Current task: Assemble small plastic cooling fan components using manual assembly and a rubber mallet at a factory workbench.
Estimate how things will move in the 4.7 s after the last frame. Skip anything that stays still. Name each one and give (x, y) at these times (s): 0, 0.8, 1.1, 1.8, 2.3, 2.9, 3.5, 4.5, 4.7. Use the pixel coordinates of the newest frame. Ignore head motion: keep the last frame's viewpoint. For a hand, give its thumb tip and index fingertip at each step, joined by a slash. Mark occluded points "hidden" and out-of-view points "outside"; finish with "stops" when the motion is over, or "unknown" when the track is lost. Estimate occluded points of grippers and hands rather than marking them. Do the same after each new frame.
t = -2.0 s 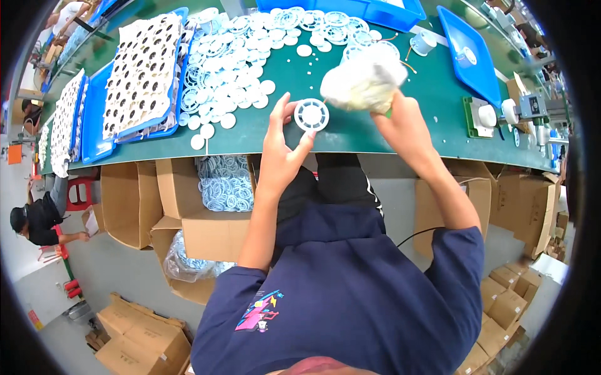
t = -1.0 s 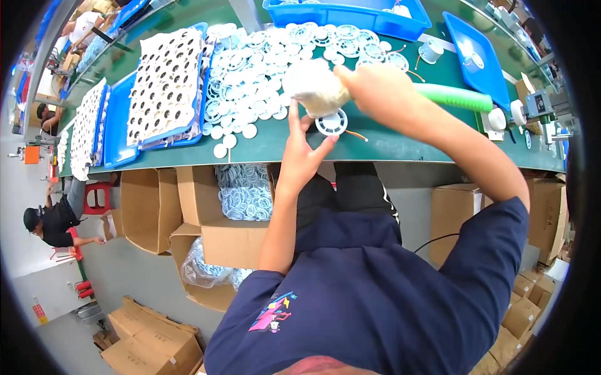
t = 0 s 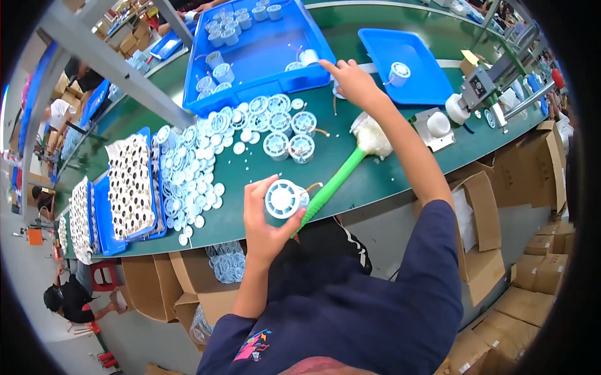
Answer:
pale blue wired fan housing: (284, 199) (383, 82) (398, 82) stops
pale blue wired fan housing: (342, 88) (412, 63) (419, 62) (415, 78) stops
pale blue wired fan housing: (276, 145) (276, 145) (276, 145) (266, 162) (250, 205) (254, 202) stops
small white plastic disc: hidden hidden hidden (297, 106) (325, 102) (289, 182) (258, 199) stops
pale blue slotted ring cover: hidden hidden hidden hidden hidden hidden hidden (240, 159) (249, 201)
left hand: (301, 209)/(275, 179) (391, 96)/(378, 70) (399, 100)/(393, 71) (281, 170)/(252, 147) (272, 210)/(235, 190) (272, 207)/(246, 188) stops
right hand: (338, 87)/(325, 64) (404, 63)/(420, 50) (411, 64)/(422, 62) (304, 110)/(293, 100) (321, 107)/(320, 101) (292, 190)/(286, 178) (255, 191)/(251, 184) (252, 174)/(240, 155) (265, 209)/(239, 183)

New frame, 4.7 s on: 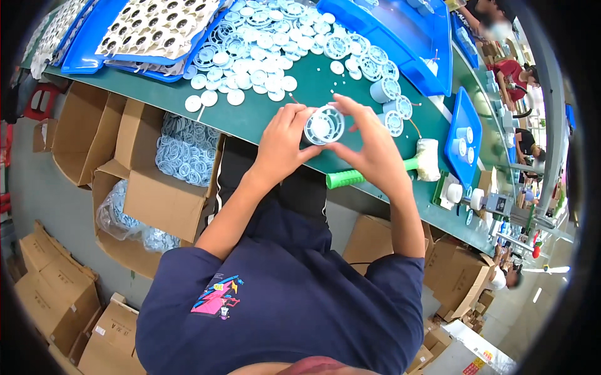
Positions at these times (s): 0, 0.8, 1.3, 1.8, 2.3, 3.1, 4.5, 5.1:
green-handled mallet with wrapped head: (408, 165) (408, 165) (408, 165) (408, 165) (411, 179) (379, 137) (416, 180) (419, 168)
pale blue wired fan housing: (318, 128) (320, 128) (321, 129) (320, 129) (315, 128) (318, 124) (314, 126) (432, 144)
left hand: (321, 147)/(314, 111) (321, 146)/(317, 105) (319, 144)/(316, 106) (319, 146)/(316, 111) (314, 144)/(315, 112) (317, 139)/(309, 97) (322, 149)/(315, 113) (400, 167)/(417, 138)
right hand: (333, 144)/(336, 102) (326, 147)/(323, 113) (324, 146)/(325, 114) (332, 150)/(339, 118) (419, 171)/(436, 162) (370, 143)/(381, 131) (408, 175)/(423, 166) (426, 145)/(438, 140)

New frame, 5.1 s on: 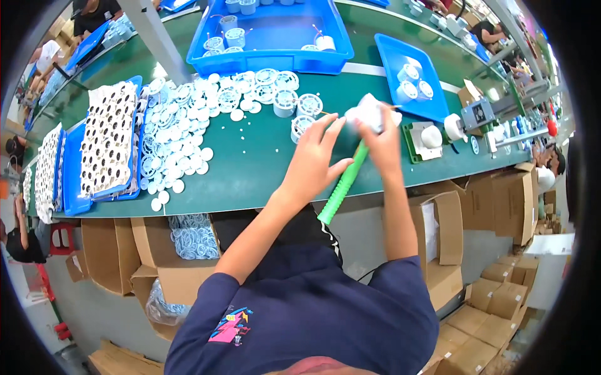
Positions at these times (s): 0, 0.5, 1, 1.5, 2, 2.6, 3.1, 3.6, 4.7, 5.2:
green-handled mallet with wrapped head: (360, 153) (360, 153) (360, 153) (360, 153) (360, 153) (360, 153) (360, 153) (360, 153) (332, 155) (321, 157)
pale blue wired fan housing: (367, 113) (406, 79) hidden hidden hidden hidden hidden hidden hidden hidden
pale blue wired fan housing: (302, 128) (305, 131) (251, 171) (255, 173) (256, 170) (261, 171) (258, 174) (258, 174) (260, 170) (261, 170)
small white plastic disc: hidden hidden (248, 96) (256, 144) (259, 167) (264, 169) hidden hidden hidden hidden
pale blue slotted ring cover: hidden hidden hidden hidden hidden (248, 138) (261, 170) stops
left hand: (343, 158)/(335, 123) (316, 145)/(294, 119) (245, 192)/(222, 167) (265, 184)/(243, 162) (271, 179)/(242, 163) (276, 182)/(250, 161) (271, 190)/(246, 156) (270, 190)/(246, 155) (263, 184)/(242, 150) (270, 184)/(241, 150)
right hand: (357, 120)/(371, 105) (390, 81)/(405, 68) (250, 106)/(250, 102) (260, 154)/(259, 142) (238, 127)/(242, 112) (260, 153)/(244, 119) (274, 184)/(249, 158) (273, 185)/(251, 160) (327, 174)/(329, 157) (322, 160)/(321, 139)

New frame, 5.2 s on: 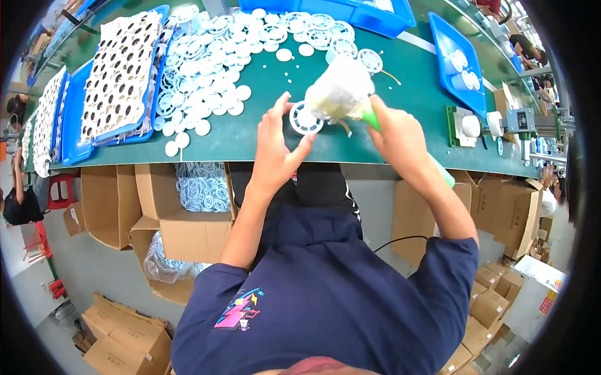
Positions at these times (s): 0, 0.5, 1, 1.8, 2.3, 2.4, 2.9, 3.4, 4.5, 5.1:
green-handled mallet with wrapped head: (370, 116) (368, 79) (365, 77) (397, 116) stops
pale blue wired fan housing: (306, 118) (310, 113) (311, 113) (401, 102) (458, 76) (455, 71) hidden hidden hidden hidden
pale blue wired fan housing: (369, 62) (369, 62) (369, 62) (369, 62) (362, 62) (364, 67) (327, 112) (331, 111) (329, 115) (326, 116)
small white plastic disc: hidden hidden hidden (299, 50) (299, 50) (299, 50) (304, 50) (333, 80) (332, 109) (330, 111)
pale blue slotted ring cover: hidden hidden hidden hidden hidden hidden hidden hidden (312, 24) (356, 59)
left hand: (311, 137)/(284, 93) (315, 130)/(282, 84) (312, 130)/(283, 84) (398, 120)/(397, 81) (372, 85)/(354, 47) (370, 84)/(357, 49) (305, 144)/(278, 105) (340, 128)/(319, 95) (340, 131)/(320, 97) (337, 133)/(315, 98)
right hand: (371, 120)/(375, 97) (370, 87)/(366, 64) (370, 80)/(359, 61) (394, 100)/(404, 77) (442, 72)/(457, 68) (438, 66)/(452, 62) (300, 63)/(304, 47) (332, 72)/(331, 70) (311, 39)/(314, 34) (362, 58)/(363, 59)

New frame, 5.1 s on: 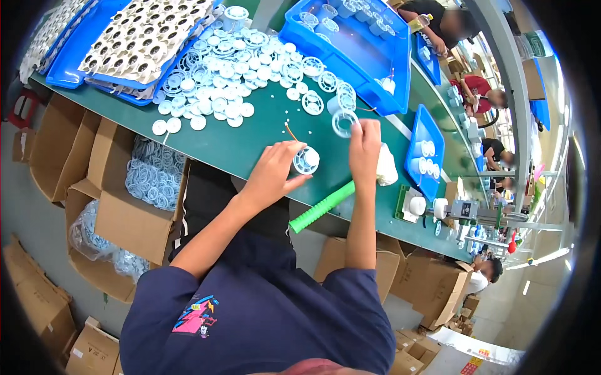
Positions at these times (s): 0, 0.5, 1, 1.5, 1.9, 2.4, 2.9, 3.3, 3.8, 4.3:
green-handled mallet with wrapped head: (351, 188) (351, 188) (351, 188) (351, 188) (351, 188) (370, 190) (368, 185) (352, 183) (343, 172) (351, 161)
pale blue slotted ring cover: (346, 123) (332, 151) (316, 159) (306, 157) (303, 157) (302, 158) (301, 160) (302, 159) (297, 154) (297, 153)
left hand: (306, 177)/(303, 142) (303, 175)/(298, 142) (303, 175)/(301, 142) (299, 175)/(300, 140) (296, 178)/(298, 135) (307, 177)/(299, 143) (303, 178)/(300, 143) (304, 178)/(301, 143) (294, 169)/(292, 128) (295, 169)/(287, 123)
right hand: (351, 125)/(351, 125) (321, 155)/(339, 144) (306, 172)/(321, 145) (295, 173)/(308, 144) (294, 173)/(309, 143) (367, 184)/(382, 176) (354, 180)/(358, 168) (343, 186)/(346, 175) (342, 179)/(344, 165) (347, 170)/(343, 155)

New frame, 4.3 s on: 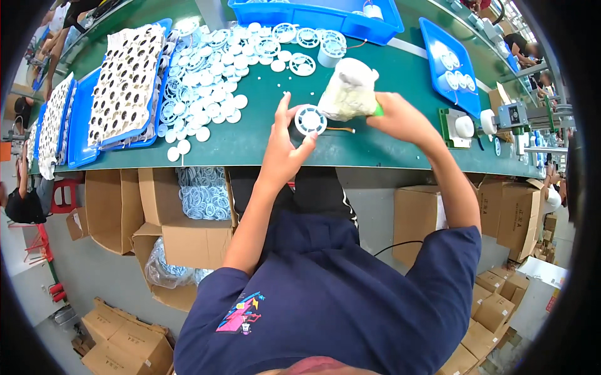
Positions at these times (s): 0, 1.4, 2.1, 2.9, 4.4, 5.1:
green-handled mallet with wrapped head: (370, 105) (389, 127) stops
pale blue wired fan housing: (310, 121) (313, 115) (444, 75) hidden hidden hidden
pale blue wired fan housing: (332, 52) (332, 52) (328, 56) (281, 128) (292, 135) (293, 133)
small white plastic disc: hidden hidden hidden (286, 57) (294, 132) (295, 132)
pale blue slotted ring cover: (301, 65) (301, 65) hidden hidden (306, 60) (340, 95)
left hand: (315, 136)/(288, 95) (327, 121)/(293, 87) (338, 70)/(335, 39) (295, 138)/(270, 110) (309, 145)/(287, 119) (309, 144)/(286, 119)
right hand: (371, 116)/(361, 102) (379, 112)/(403, 93) (434, 68)/(450, 72) (292, 81)/(289, 68) (302, 70)/(314, 47) (335, 107)/(346, 78)

